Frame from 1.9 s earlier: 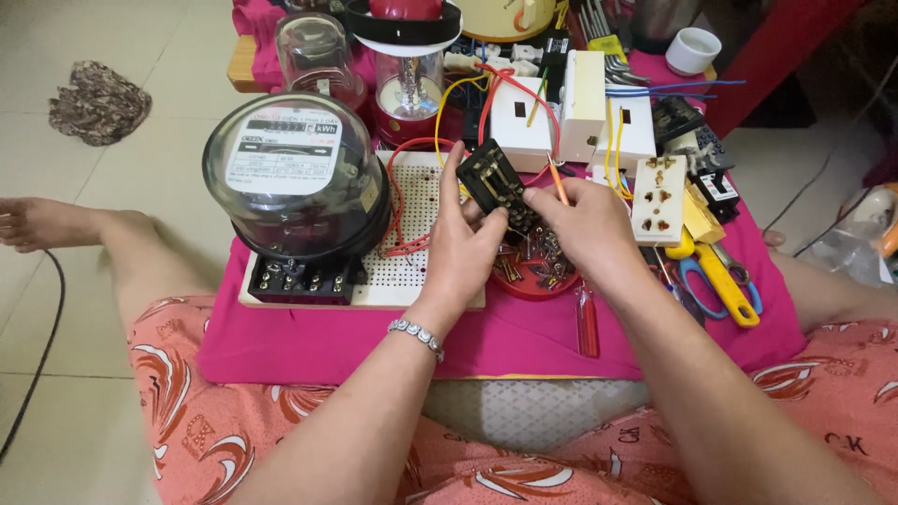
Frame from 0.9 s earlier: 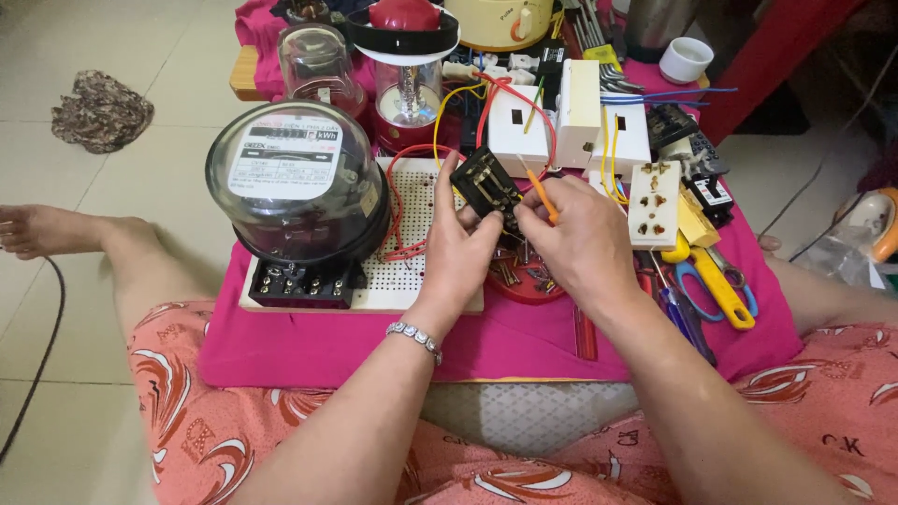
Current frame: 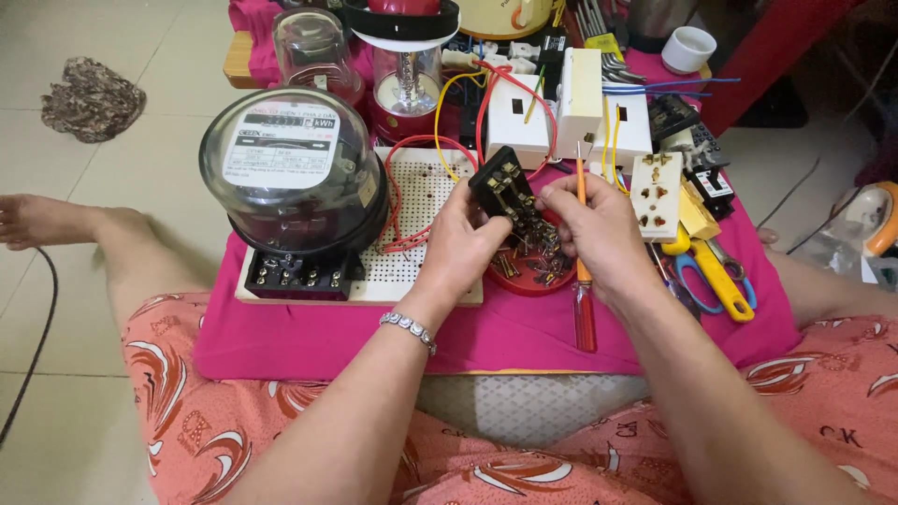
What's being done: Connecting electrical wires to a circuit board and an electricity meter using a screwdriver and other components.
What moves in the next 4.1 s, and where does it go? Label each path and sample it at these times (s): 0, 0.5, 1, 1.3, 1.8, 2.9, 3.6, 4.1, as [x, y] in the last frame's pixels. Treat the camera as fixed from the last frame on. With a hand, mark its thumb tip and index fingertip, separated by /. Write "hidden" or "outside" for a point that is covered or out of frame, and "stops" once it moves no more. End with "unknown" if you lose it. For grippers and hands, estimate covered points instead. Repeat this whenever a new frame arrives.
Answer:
left hand: [508, 224]/[506, 203] [528, 225]/[507, 197] [524, 224]/[505, 198] [524, 227]/[508, 203] [532, 233]/[511, 207] [524, 229]/[510, 198] stops
right hand: [546, 193]/[544, 195] [548, 195]/[546, 196] [567, 179]/[565, 189] [541, 198]/[545, 213] [544, 208]/[546, 212] [547, 199]/[544, 199] [547, 214]/[551, 221] [543, 223]/[544, 193]

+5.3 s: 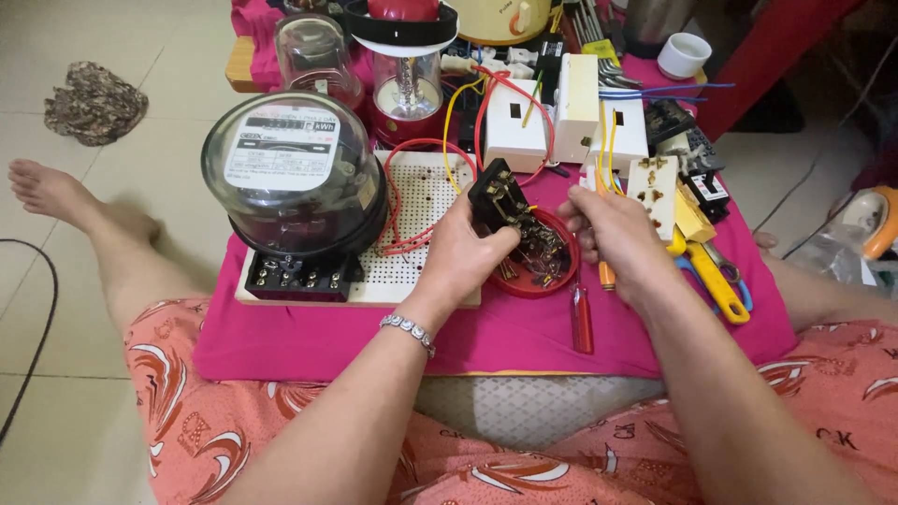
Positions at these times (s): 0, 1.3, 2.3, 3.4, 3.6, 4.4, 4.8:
black knife switch block: [501, 199] [492, 187] [557, 164] [521, 174] [505, 175] [449, 160] [455, 163]
orange tester screwdriver: [602, 217] [544, 220] [609, 234] [598, 224] [602, 226] [622, 272] [622, 272]
red-handled screwdriver: [581, 303] [581, 303] [581, 303] [581, 303] [581, 303] [581, 303] [579, 282]
yellow wire pair: [450, 104] [450, 104] [413, 106] [400, 109] stops
left hand: [516, 230]/[506, 205] [497, 205]/[492, 188] [437, 200]/[457, 188] [546, 213]/[540, 212] [529, 205]/[527, 199] [474, 196]/[458, 175] [470, 197]/[457, 177]
right hand: [573, 191]/[564, 215] [487, 255]/[521, 206] [549, 217]/[567, 219] [527, 223]/[546, 205] [517, 234]/[548, 187] [594, 255]/[590, 244] [565, 303]/[584, 269]

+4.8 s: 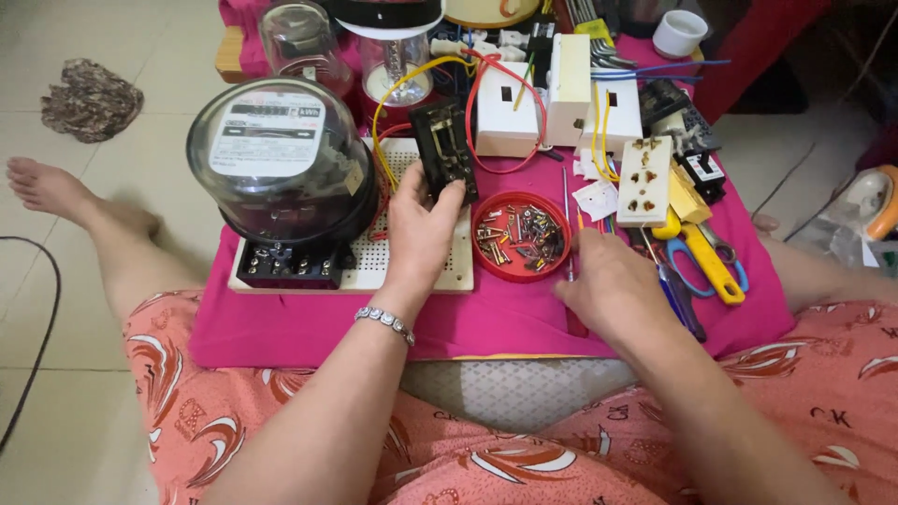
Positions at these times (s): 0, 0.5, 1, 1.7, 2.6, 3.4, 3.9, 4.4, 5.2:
red-handled screwdriver: [571, 267] [636, 250] [589, 286] [577, 281] [575, 276] [579, 268] [579, 265] [572, 267] [567, 283]
right hand: [559, 289]/[578, 254] [633, 266]/[626, 254] [588, 313]/[578, 273] [579, 306]/[570, 268] [579, 299]/[571, 266] [579, 287]/[575, 256] [581, 287]/[579, 257] [590, 268]/[567, 280] [568, 306]/[573, 294]

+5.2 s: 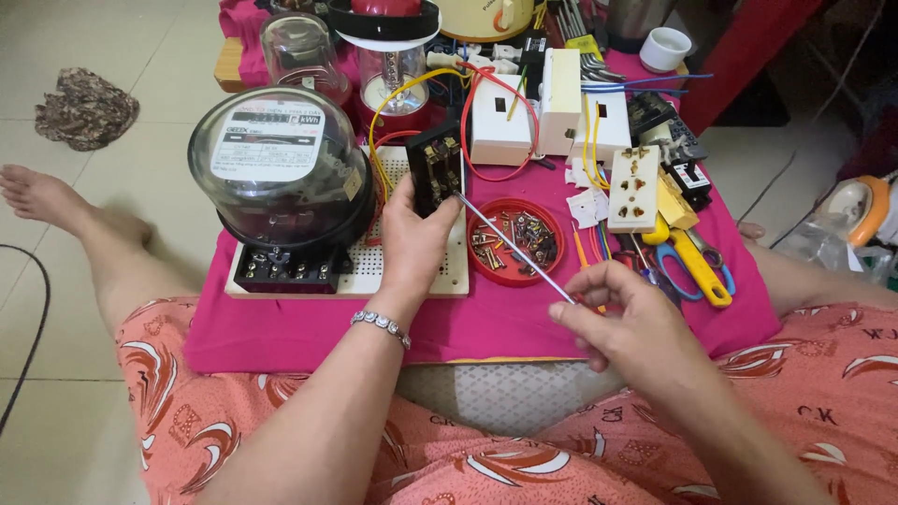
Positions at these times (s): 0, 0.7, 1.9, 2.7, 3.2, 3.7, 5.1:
black knife switch block: [435, 167] [435, 167] [441, 166] [433, 159] [441, 164] [467, 164] [675, 168]
red-handled screwdriver: [557, 289] [552, 289] [552, 283] [621, 266] [565, 244] [568, 269] [568, 269]
left hand: [452, 204]/[446, 181] [452, 202]/[446, 181] [453, 201]/[445, 180] [461, 188]/[447, 183] [467, 190]/[451, 181] [502, 188]/[476, 181] [495, 232]/[485, 225]
right hand: [559, 312]/[564, 300] [575, 288]/[552, 304] [566, 292]/[544, 276] [624, 290]/[618, 262] [573, 275]/[569, 252] [554, 244]/[552, 226] [705, 178]/[707, 168]

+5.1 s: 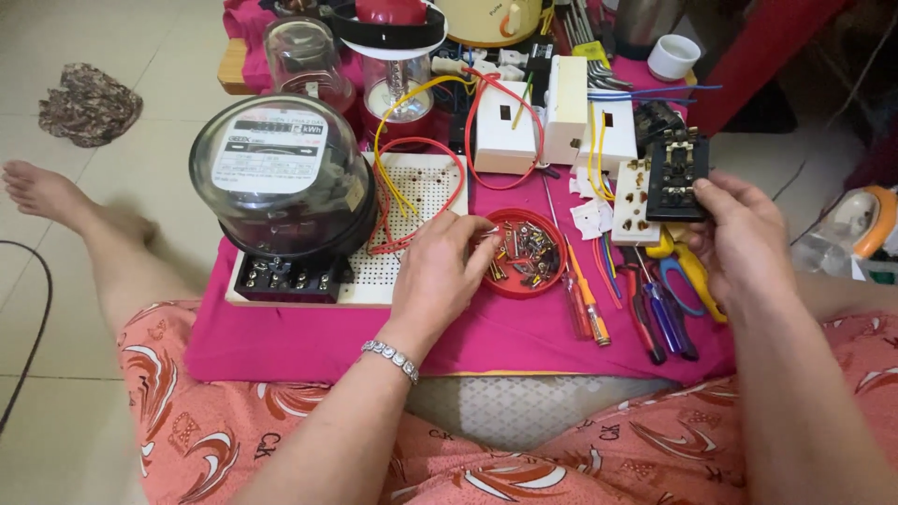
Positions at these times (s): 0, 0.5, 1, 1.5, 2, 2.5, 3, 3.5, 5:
black knife switch block: [678, 177] [692, 167] [699, 163] [741, 186] [737, 210] [748, 253] [745, 253] [750, 251] [726, 249]
right hand: [708, 187]/[710, 177] [731, 171]/[717, 177] [733, 160]/[728, 155] [790, 187]/[769, 175] [783, 214]/[775, 201] [781, 244]/[775, 240] [768, 246]/[762, 250] [783, 249]/[797, 251] [725, 261]/[743, 250]

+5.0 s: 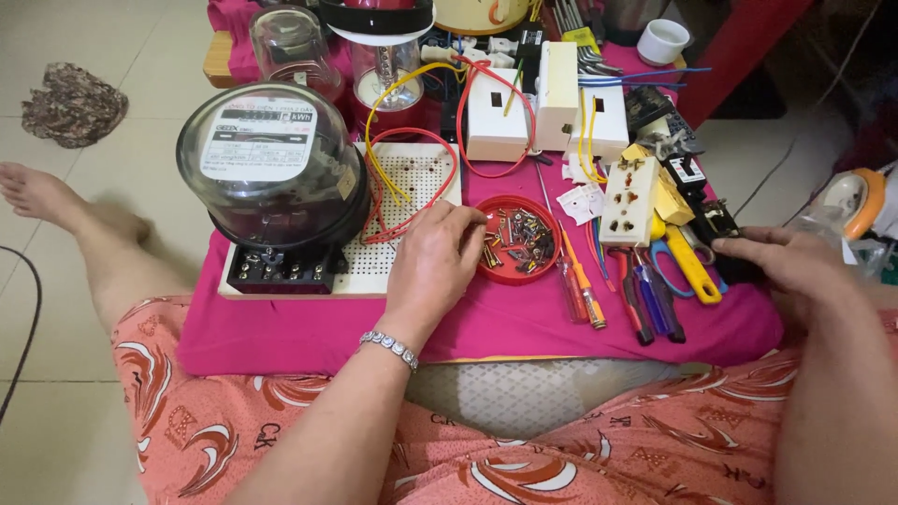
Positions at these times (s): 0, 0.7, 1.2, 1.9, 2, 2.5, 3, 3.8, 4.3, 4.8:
white socket box with blue wires: [557, 94] [557, 94] [557, 94] [557, 94] [557, 94] [557, 94] [553, 94] [557, 108] [602, 85] [555, 187]
left hand: [481, 229]/[477, 223] [483, 231]/[480, 223] [482, 233]/[480, 225] [486, 239]/[487, 229] [484, 238]/[487, 228] [481, 235]/[484, 228] [482, 234]/[481, 226] [481, 232]/[479, 226] [480, 238]/[477, 231] [491, 241]/[452, 159]
right hand: [722, 247]/[739, 236] [716, 232]/[729, 225] [710, 233]/[731, 226] [571, 175]/[569, 163] [552, 189]/[553, 166] [549, 155]/[599, 95] [519, 160]/[532, 117] [545, 139]/[606, 79] [611, 125]/[658, 51] [633, 195]/[615, 134]

